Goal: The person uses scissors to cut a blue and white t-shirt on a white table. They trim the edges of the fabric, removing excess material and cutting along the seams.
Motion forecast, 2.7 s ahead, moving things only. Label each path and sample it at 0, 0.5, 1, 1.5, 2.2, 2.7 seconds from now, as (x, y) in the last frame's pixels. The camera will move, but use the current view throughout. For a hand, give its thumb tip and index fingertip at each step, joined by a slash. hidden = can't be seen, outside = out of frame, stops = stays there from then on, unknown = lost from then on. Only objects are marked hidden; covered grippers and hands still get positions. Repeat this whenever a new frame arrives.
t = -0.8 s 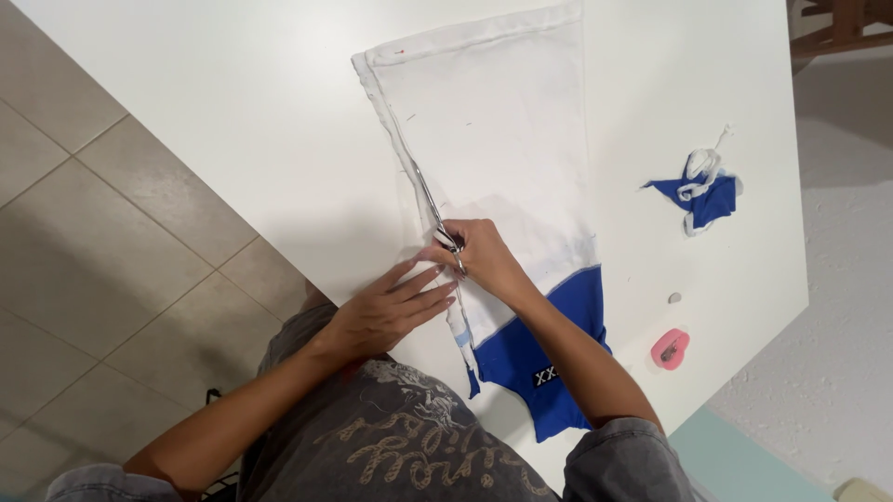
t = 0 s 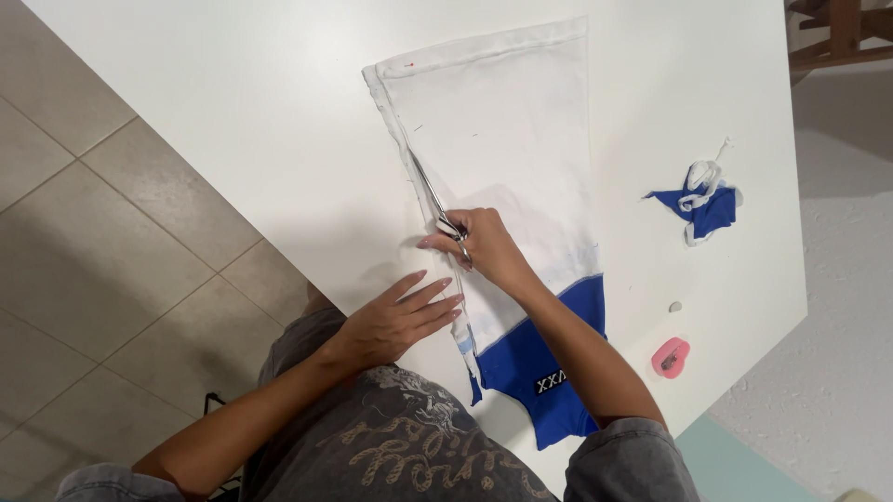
metal scissors: (440, 213) (430, 191) (423, 175) (417, 160) (407, 130) (403, 120)
left hand: (426, 323)/(453, 312) (423, 326)/(453, 315) (424, 329)/(454, 320) (425, 332)/(454, 324) (418, 336)/(455, 330) (435, 344)/(459, 333)
right hand: (419, 244)/(448, 250) (408, 223)/(437, 232) (404, 209)/(434, 218) (398, 191)/(430, 202) (386, 158)/(419, 173) (372, 146)/(435, 155)

